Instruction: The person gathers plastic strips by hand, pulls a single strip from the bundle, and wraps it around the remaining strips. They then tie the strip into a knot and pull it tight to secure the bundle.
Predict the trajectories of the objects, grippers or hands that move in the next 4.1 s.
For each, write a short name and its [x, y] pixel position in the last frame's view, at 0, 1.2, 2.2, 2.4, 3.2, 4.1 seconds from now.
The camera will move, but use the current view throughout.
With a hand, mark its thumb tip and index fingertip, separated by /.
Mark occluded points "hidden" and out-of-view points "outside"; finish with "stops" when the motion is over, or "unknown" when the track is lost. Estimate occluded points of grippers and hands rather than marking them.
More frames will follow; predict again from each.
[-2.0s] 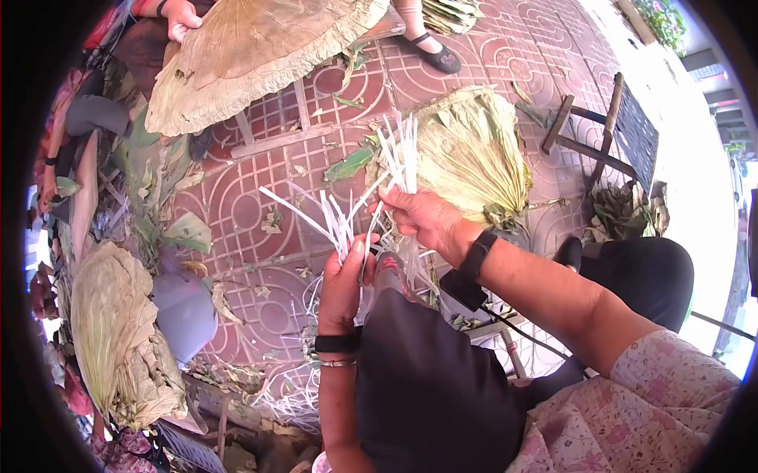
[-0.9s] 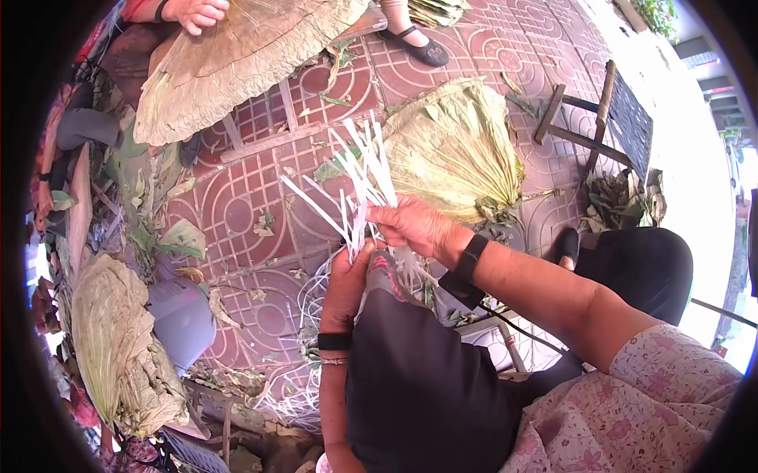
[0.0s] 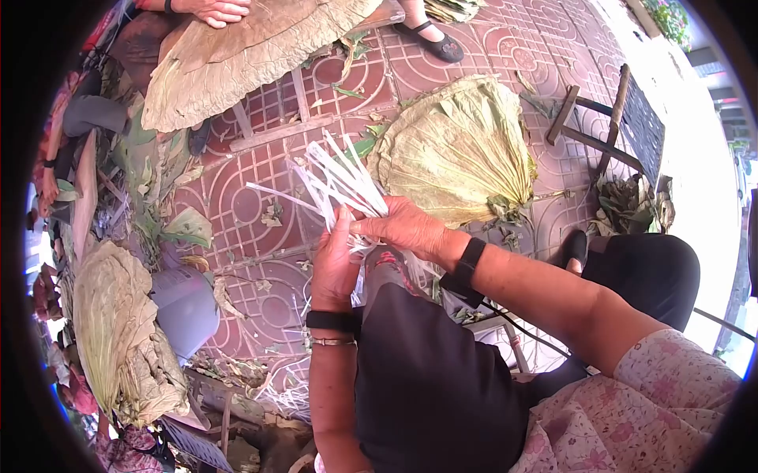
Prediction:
bundle of white plastic strips: [367, 210] [376, 216] [390, 197] [395, 193] [391, 201] [501, 110]
left hand: [336, 211]/[359, 203] [349, 216]/[359, 208] [373, 227]/[383, 221] [373, 229]/[384, 227] [376, 224]/[388, 221] [319, 248]/[317, 240]
right hand: [352, 226]/[344, 212] [364, 232]/[361, 228] [374, 201]/[373, 202] [379, 193]/[379, 196] [375, 208]/[375, 212] [535, 43]/[513, 44]

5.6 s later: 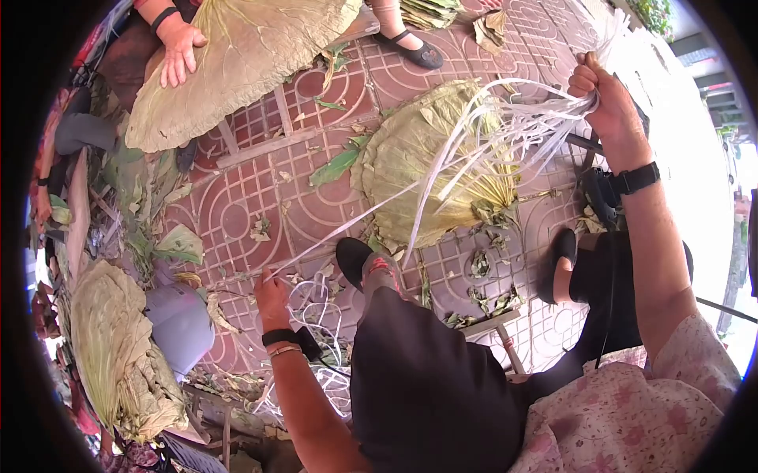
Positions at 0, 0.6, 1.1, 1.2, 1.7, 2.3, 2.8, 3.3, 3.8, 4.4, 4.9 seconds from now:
bundle of white plastic strips: [551, 116] [568, 129] [637, 165] [629, 170] [496, 207] [423, 239] [423, 250] [403, 240] [377, 220] [382, 213] [373, 199]
single white plastic strip: [310, 290] [310, 290] [310, 290] [310, 290] [310, 290] [267, 307] [259, 309] [274, 298] [296, 273] [301, 251] [321, 235]
left hand: [265, 268]/[277, 275] [230, 284]/[238, 291] [275, 298]/[269, 297] [318, 298]/[305, 300] [329, 296]/[323, 305] [326, 295]/[319, 300] [315, 279]/[310, 289] [341, 275]/[339, 276] [329, 258]/[333, 254] [293, 245]/[310, 239] [295, 213]/[296, 202]
right hand: [588, 53]/[575, 57] [607, 70]/[602, 74] [685, 109]/[677, 112] [664, 107]/[661, 115] [482, 188]/[491, 190] [402, 246]/[408, 250] [407, 261]/[413, 264] [384, 243]/[381, 253] [361, 238]/[354, 229] [357, 218]/[358, 224] [351, 208]/[350, 217]

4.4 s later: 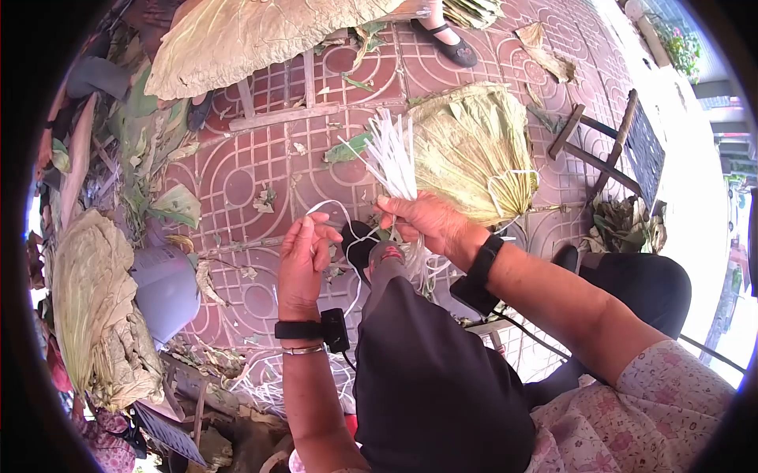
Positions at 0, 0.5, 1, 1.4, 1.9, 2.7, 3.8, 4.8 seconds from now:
bundle of white plastic strips: [406, 199] [404, 182] [434, 146] [413, 189] [423, 181] [446, 178] [430, 202] [406, 188]
single white plastic strip: [346, 219] [355, 209] [391, 208] [388, 228] [391, 220] [419, 225] hidden hidden
left hand: [306, 218]/[326, 214] [317, 183]/[317, 173] [365, 226]/[378, 231] [388, 205]/[384, 183] [403, 229]/[405, 230] [415, 263]/[421, 260] [314, 328]/[310, 330] [374, 275]/[374, 276]
right hand: [381, 199]/[379, 207] [380, 187]/[375, 197] [411, 143]/[404, 157] [396, 183]/[386, 200] [404, 177]/[394, 187] [433, 166]/[421, 178] [410, 201]/[410, 211] [386, 186]/[374, 195]

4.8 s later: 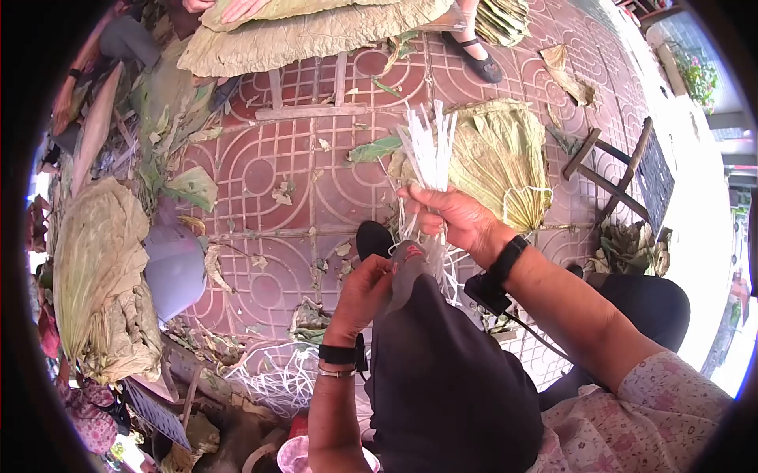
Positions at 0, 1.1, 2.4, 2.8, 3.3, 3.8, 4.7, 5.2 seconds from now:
bundle of white plastic strips: [434, 192] [483, 186] [452, 185] [452, 185] [480, 181] [505, 177] [443, 196] [456, 187]
left hand: [393, 273]/[393, 273] [292, 332]/[295, 336] [386, 278]/[385, 273] [384, 283]/[383, 277] [370, 299]/[365, 299] [328, 343]/[320, 350] [386, 287]/[391, 270] [378, 302]/[374, 297]
right hand: [415, 187]/[401, 195] [468, 168]/[453, 174] [438, 174]/[422, 173] [437, 176]/[424, 173] [471, 155]/[460, 162] [496, 144]/[492, 155] [429, 181]/[412, 189] [441, 173]/[430, 181]

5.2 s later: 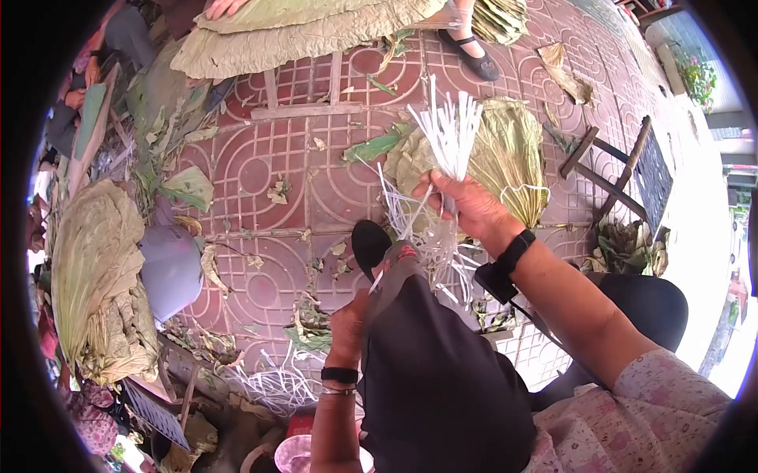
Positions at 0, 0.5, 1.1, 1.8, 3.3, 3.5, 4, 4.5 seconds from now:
bundle of white plastic strips: [450, 187] [523, 168] [457, 194] [433, 220] [461, 174] [499, 173] [493, 182] [433, 198]
tangle of white plastic strips: [282, 383] [282, 383] [282, 383] [282, 383] [282, 383] [282, 383] [270, 383] [263, 368]
left hand: [372, 303]/[369, 297] [305, 351]/[304, 354] [295, 343]/[301, 342] [302, 307]/[308, 304] [351, 282]/[344, 270] [315, 320]/[300, 315] [293, 364]/[285, 370] [283, 328]/[293, 327]
right hand: [435, 173]/[424, 181] [533, 120]/[521, 121] [440, 185]/[433, 197] [413, 222]/[410, 230] [443, 163]/[432, 172] [496, 124]/[482, 128] [485, 144]/[473, 148] [413, 191]/[404, 204]

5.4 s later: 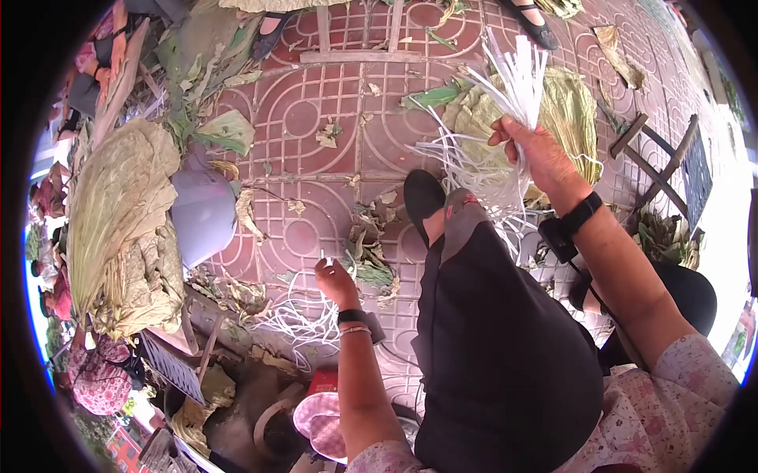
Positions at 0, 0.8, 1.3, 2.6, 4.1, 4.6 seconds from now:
bundle of white plastic strips: [521, 140] [514, 158] [514, 163] [576, 134] [560, 135] [532, 144]
tangle of white plastic strips: [303, 315] [306, 314] [318, 304] [309, 312] stops
left hand: [334, 261]/[327, 260] [349, 285]/[341, 272] [306, 270]/[309, 266] [353, 267]/[347, 260] [338, 255]/[335, 252] [331, 270]/[328, 272]
right hand: [505, 120]/[493, 129] [495, 147]/[486, 157] [493, 154]/[484, 164] [575, 92]/[566, 93] [554, 99]/[544, 103] [518, 128]/[513, 133]

